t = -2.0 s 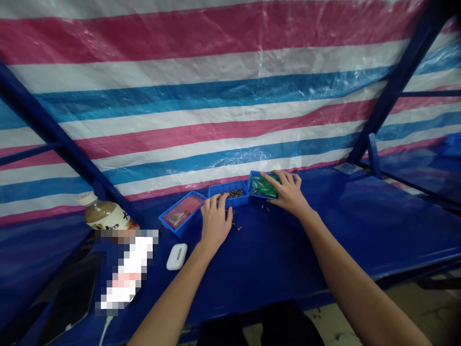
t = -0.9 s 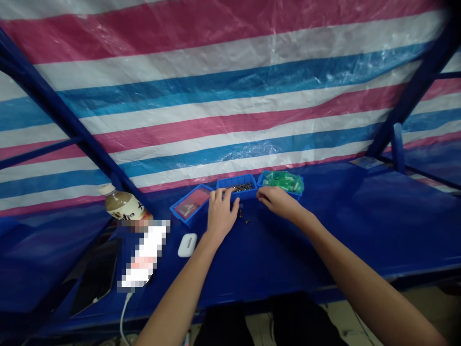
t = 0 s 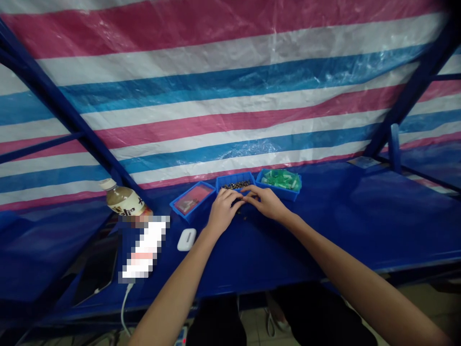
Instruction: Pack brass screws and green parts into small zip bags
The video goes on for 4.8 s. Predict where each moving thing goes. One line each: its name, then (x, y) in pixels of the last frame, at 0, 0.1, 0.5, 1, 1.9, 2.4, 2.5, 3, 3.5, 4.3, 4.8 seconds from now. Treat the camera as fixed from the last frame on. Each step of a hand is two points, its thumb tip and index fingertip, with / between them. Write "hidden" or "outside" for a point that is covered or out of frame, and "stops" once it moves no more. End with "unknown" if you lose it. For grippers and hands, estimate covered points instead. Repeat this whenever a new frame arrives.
white earbud case: (187, 239) (187, 239) (187, 239) (187, 239) (187, 239) (187, 239) (187, 239) (187, 239) (189, 239) (155, 232) (156, 229)
left hand: (244, 201)/(245, 198) (244, 201)/(244, 198) (240, 199)/(241, 188) (235, 195)/(239, 191) (239, 197)/(239, 192) (236, 191)/(234, 185) (234, 190)/(232, 186) (227, 191)/(227, 186) (193, 243)/(184, 236) (160, 234)/(146, 235) (198, 226)/(192, 215)
right hand: (246, 198)/(240, 193) (245, 198)/(243, 200) (245, 190)/(245, 192) (246, 218)/(245, 216) (247, 195)/(241, 191) (250, 186)/(249, 189) (252, 182)/(251, 182) (240, 214)/(236, 208) (243, 213)/(243, 213) (242, 214)/(242, 215) (243, 214)/(240, 212)

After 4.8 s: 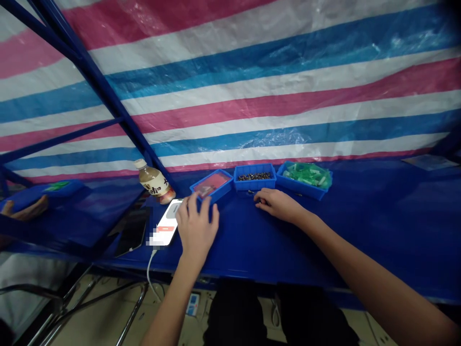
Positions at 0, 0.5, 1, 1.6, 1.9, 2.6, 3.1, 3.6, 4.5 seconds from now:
left hand: (212, 211)/(208, 200) (193, 216)/(176, 207) (200, 215)/(191, 204) (194, 212)/(184, 203) (195, 212)/(185, 203) (259, 193)/(264, 182) (260, 188)/(258, 180) (262, 188)/(261, 185) (260, 188)/(263, 184)
right hand: (258, 206)/(255, 203) (258, 206)/(256, 205) (258, 206)/(256, 205) (259, 205)/(258, 205) (259, 205)/(257, 205) (260, 202)/(258, 203) (261, 184)/(260, 186) (262, 183)/(262, 186) (266, 183)/(268, 191)

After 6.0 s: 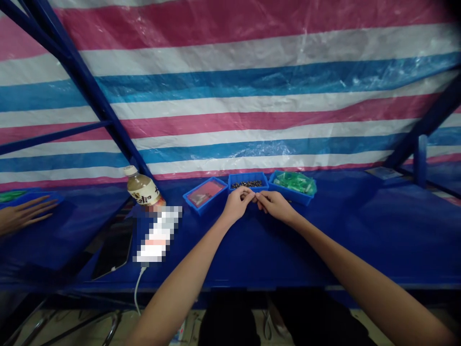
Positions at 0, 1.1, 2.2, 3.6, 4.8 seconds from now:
left hand: (254, 193)/(254, 195) (258, 198)/(258, 194) (240, 183)/(238, 173) (256, 202)/(259, 202) (260, 200)/(260, 199)
right hand: (256, 195)/(258, 206) (260, 196)/(261, 197) (267, 189)/(268, 193) (277, 207)/(279, 208) (263, 198)/(263, 201)

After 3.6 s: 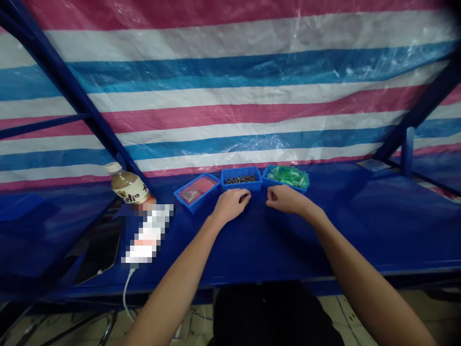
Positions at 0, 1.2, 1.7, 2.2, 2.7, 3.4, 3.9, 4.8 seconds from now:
left hand: (250, 197)/(252, 197) (253, 195)/(254, 194) (251, 193)/(251, 190) (253, 196)/(250, 189) (252, 194)/(251, 193) (239, 190)/(243, 188) (243, 199)/(242, 198) (254, 194)/(252, 191)
right hand: (271, 202)/(272, 203) (257, 193)/(256, 196) (256, 190)/(254, 193) (255, 191)/(253, 193) (254, 191)/(256, 200) (252, 198)/(251, 201) (251, 200)/(252, 205) (255, 190)/(254, 197)

